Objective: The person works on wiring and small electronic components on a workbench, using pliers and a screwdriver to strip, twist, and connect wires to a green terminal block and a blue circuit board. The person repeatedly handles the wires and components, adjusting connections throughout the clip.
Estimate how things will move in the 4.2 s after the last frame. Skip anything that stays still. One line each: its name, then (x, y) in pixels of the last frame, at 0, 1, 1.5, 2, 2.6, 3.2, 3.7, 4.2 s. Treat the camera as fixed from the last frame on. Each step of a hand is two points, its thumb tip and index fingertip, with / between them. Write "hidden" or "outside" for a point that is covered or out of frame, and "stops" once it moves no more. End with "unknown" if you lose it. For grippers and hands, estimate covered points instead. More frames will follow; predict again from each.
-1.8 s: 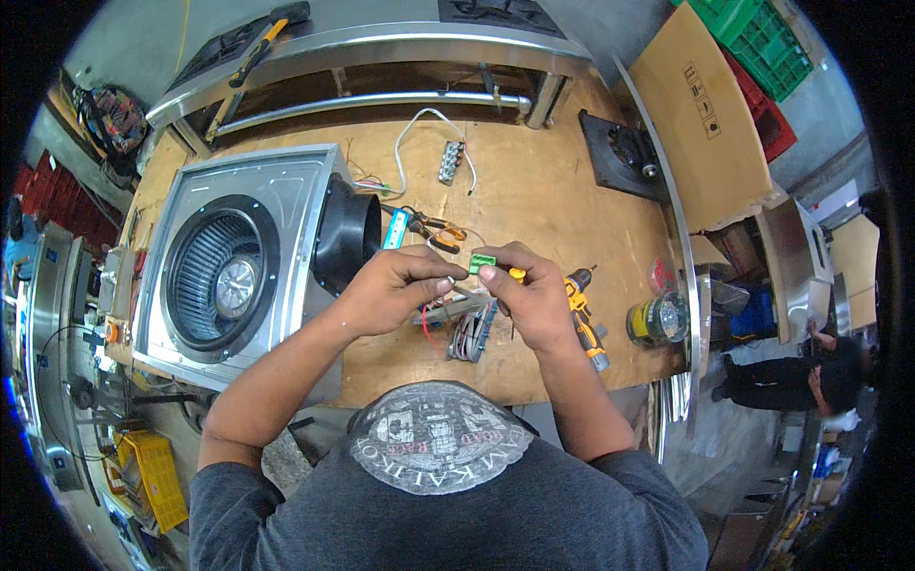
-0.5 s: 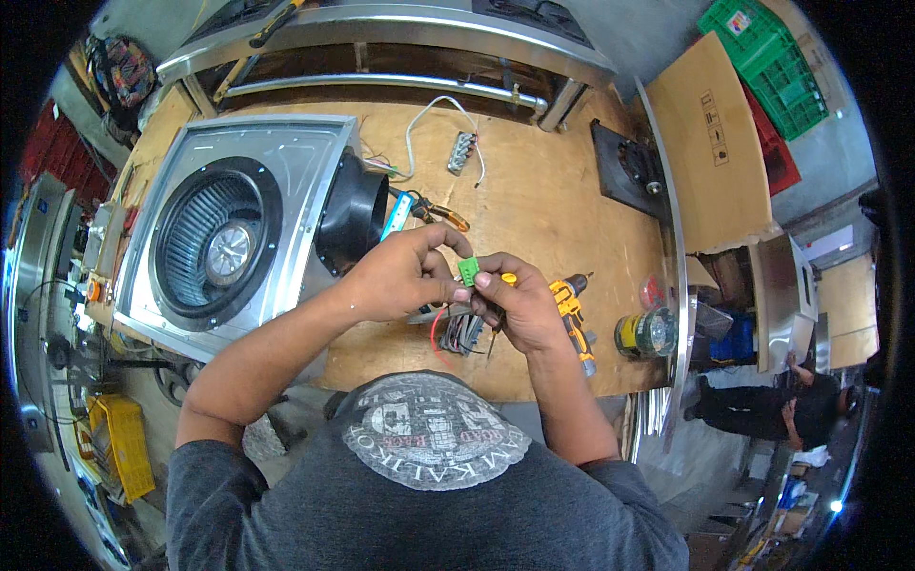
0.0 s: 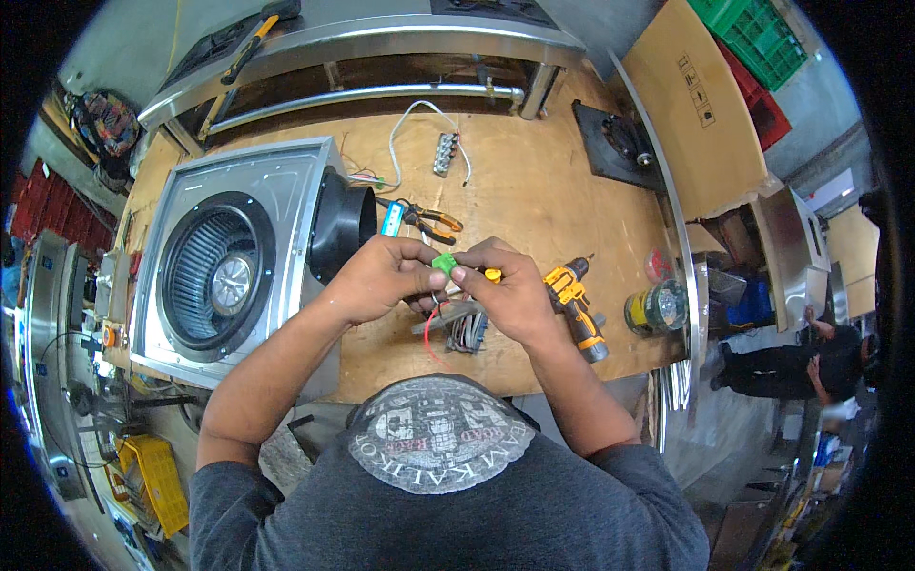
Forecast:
green terminal plug on grey cable: (445, 264) (438, 245) (438, 243) (441, 251) (432, 248) (429, 254) (426, 243) (423, 233)
yellow and black screwdriver: (489, 276) (480, 257) (461, 252) (464, 251) (465, 244) (457, 244) (460, 245) (494, 298)
left hand: (444, 273)/(445, 276) (428, 234)/(436, 255) (430, 232)/(434, 257) (433, 241)/(434, 265) (428, 236)/(429, 265) (428, 242)/(427, 268) (421, 242)/(421, 268) (413, 227)/(417, 239)
right hand: (456, 275)/(454, 265) (474, 266)/(478, 236) (462, 264)/(453, 234) (457, 265)/(445, 222) (458, 253)/(443, 203) (449, 255)/(438, 214) (443, 249)/(445, 218) (473, 304)/(472, 279)

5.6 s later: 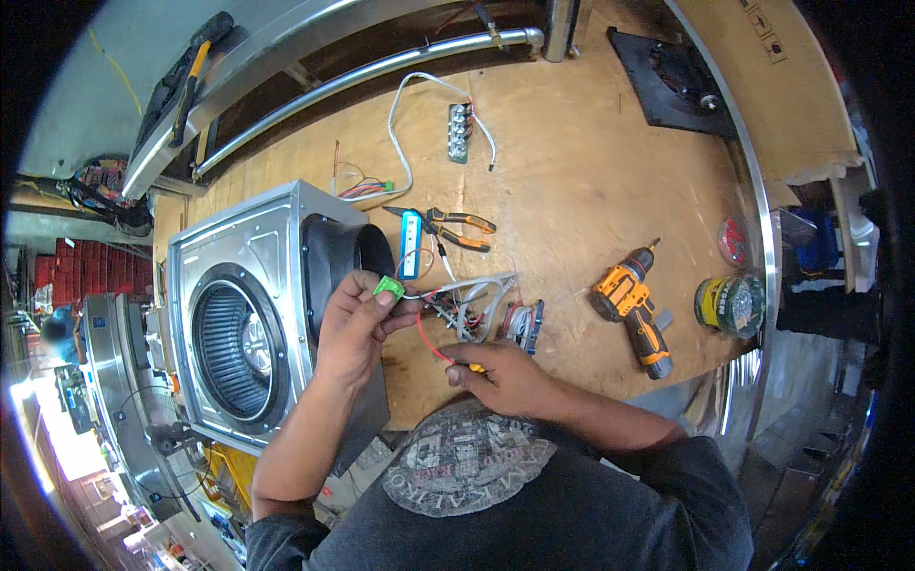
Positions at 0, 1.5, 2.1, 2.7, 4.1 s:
green terminal plug on grey cable: (389, 288) (429, 302) (432, 312) (435, 303) (436, 304)
yellow and black screwdriver: (473, 367) (472, 305) (481, 317) (485, 312) (465, 313)
left hand: (387, 293)/(384, 292) (418, 303)/(427, 289) (441, 331)/(435, 302) (439, 323)/(443, 297) (445, 321)/(447, 300)
right hand: (452, 372)/(444, 354) (440, 320)/(448, 299) (449, 327)/(451, 303) (471, 322)/(466, 287) (454, 322)/(436, 285)

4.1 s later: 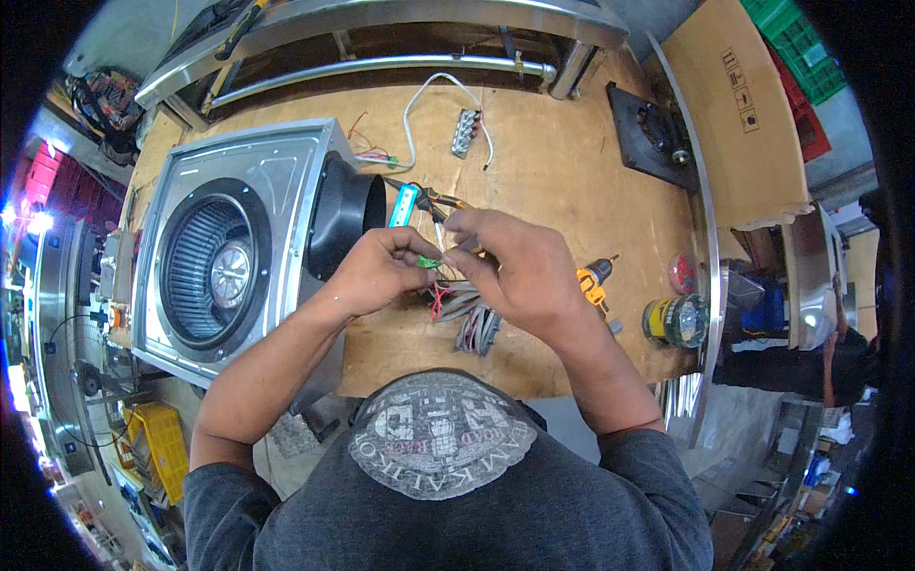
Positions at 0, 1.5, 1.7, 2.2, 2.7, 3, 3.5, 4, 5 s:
green terminal plug on grey cable: (427, 263) (430, 258) (429, 257) (427, 241) (424, 223) (429, 220) (417, 222) (432, 225) (429, 231)
yellow and black screwdriver: (475, 250) (471, 223) (476, 222) (561, 220) (494, 265) (497, 260) (456, 294) (472, 258) (491, 232)
left hand: (433, 279)/(437, 262) (433, 270)/(433, 257) (433, 272)/(433, 259) (425, 258)/(426, 238) (418, 237)/(425, 216) (420, 231)/(426, 211) (419, 230)/(415, 223) (419, 222)/(426, 220) (429, 253)/(423, 229)
right hand: (462, 258)/(456, 219) (462, 239)/(467, 207) (464, 237)/(478, 209) (534, 214)/(548, 192) (479, 241)/(474, 236) (485, 231)/(481, 232) (438, 296)/(445, 276) (453, 256)/(454, 242) (478, 227)/(475, 206)

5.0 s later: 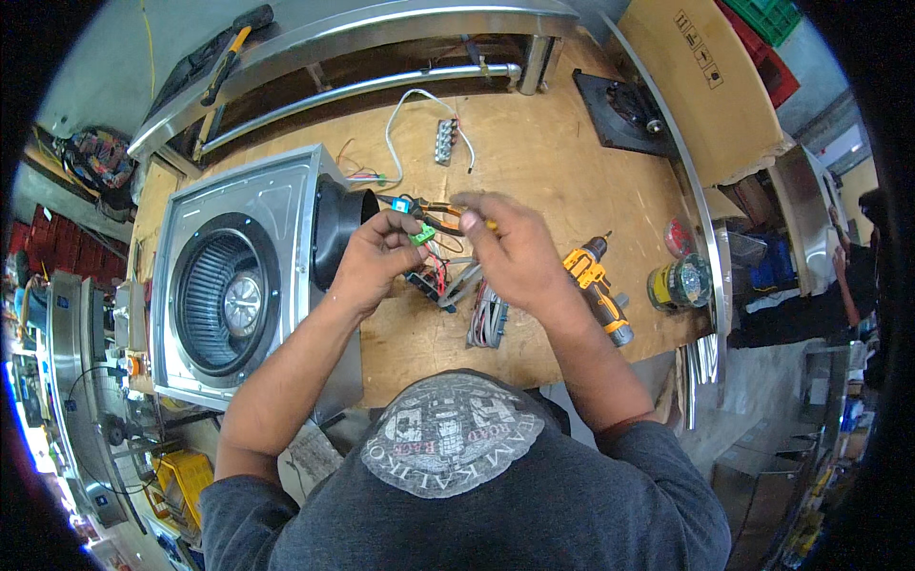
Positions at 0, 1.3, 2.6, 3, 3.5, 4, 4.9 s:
green terminal plug on grey cable: (423, 234) (425, 249) (430, 260) (427, 256) (427, 254) (426, 253) (434, 272)
yellow and black screwdriver: (478, 221) (458, 221) (467, 222) (470, 213) (462, 219) (455, 216) (486, 219)
left hand: (426, 254)/(417, 233) (423, 267)/(420, 244) (431, 278)/(427, 256) (427, 274)/(422, 254) (428, 273)/(422, 256) (423, 269)/(416, 258) (428, 285)/(424, 270)
right hand: (464, 219)/(459, 201) (438, 231)/(421, 164) (449, 243)/(433, 199) (448, 233)/(445, 175) (447, 236)/(436, 185) (446, 228)/(454, 187) (485, 221)/(496, 185)

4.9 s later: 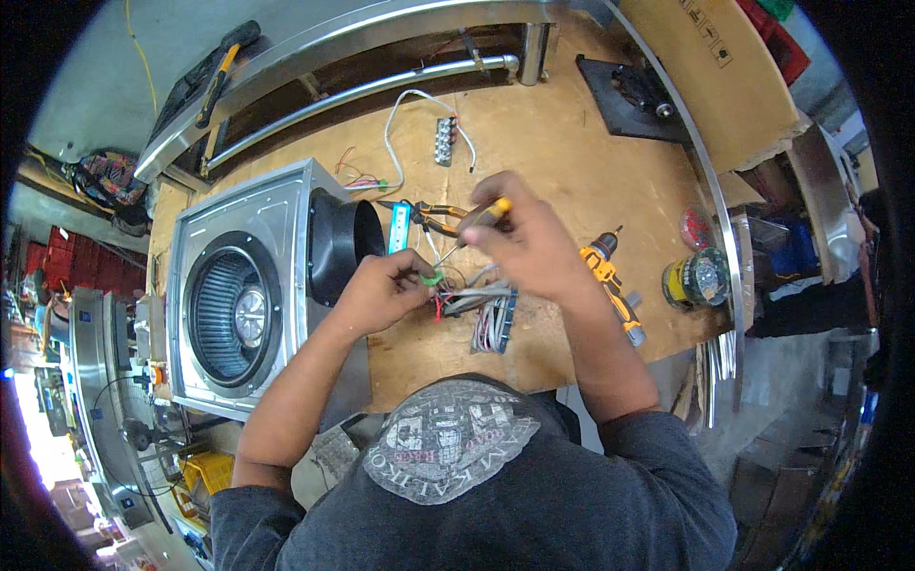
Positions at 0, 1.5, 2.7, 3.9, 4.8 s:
green terminal plug on grey cable: (432, 278) (441, 170) (350, 153) (348, 152) (374, 160)
yellow and black screwdriver: (479, 224) hidden hidden (505, 256) (505, 256)
green fan lead connector: (382, 184) (329, 152) (341, 153) (341, 151) (368, 159)
left hand: (426, 293)/(422, 277) (325, 170)/(319, 169) (340, 168)/(343, 158) (337, 168)/(347, 156) (349, 160)/(349, 150)
right hand: (474, 228)/(484, 189) (445, 185)/(432, 187) (357, 154)/(357, 164) (438, 199)/(442, 181) (530, 308)/(526, 291)

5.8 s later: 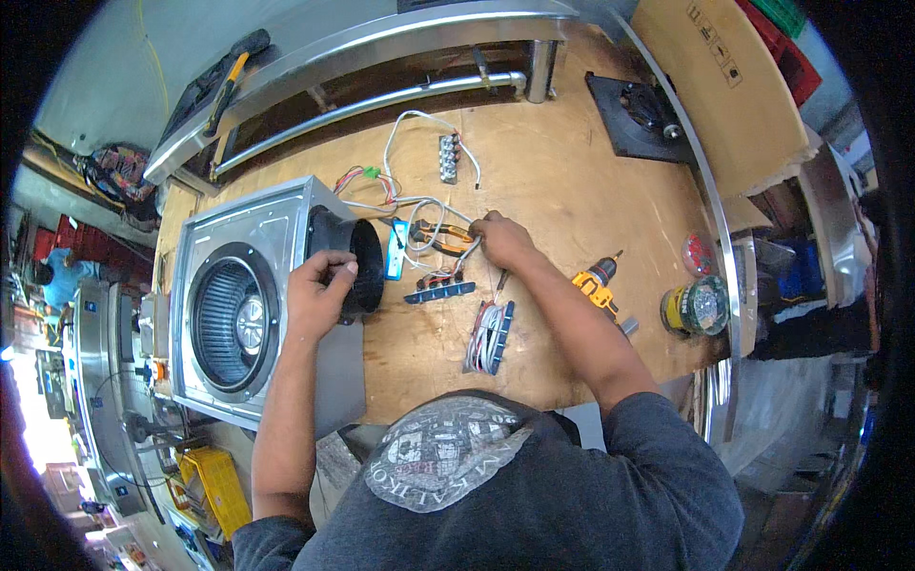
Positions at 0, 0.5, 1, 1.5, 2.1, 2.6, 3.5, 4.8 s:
blue switch panel with circuit board and cable: (439, 291) (435, 292) (470, 280) (466, 275) (463, 265) (461, 289) (476, 305) (474, 310)
left hand: (352, 267)/(349, 261) (355, 269)/(353, 261) (427, 317)/(413, 301) (443, 294)/(433, 291) (445, 274)/(427, 262) (441, 296)/(414, 288) (451, 313)/(431, 292) (452, 313)/(432, 291)
right hand: (488, 239)/(476, 234) (502, 249)/(497, 241) (513, 281)/(521, 265) (492, 276)/(503, 260) (489, 266)/(504, 251) (480, 282)/(510, 262) (495, 309)/(537, 286) (503, 311)/(538, 294)

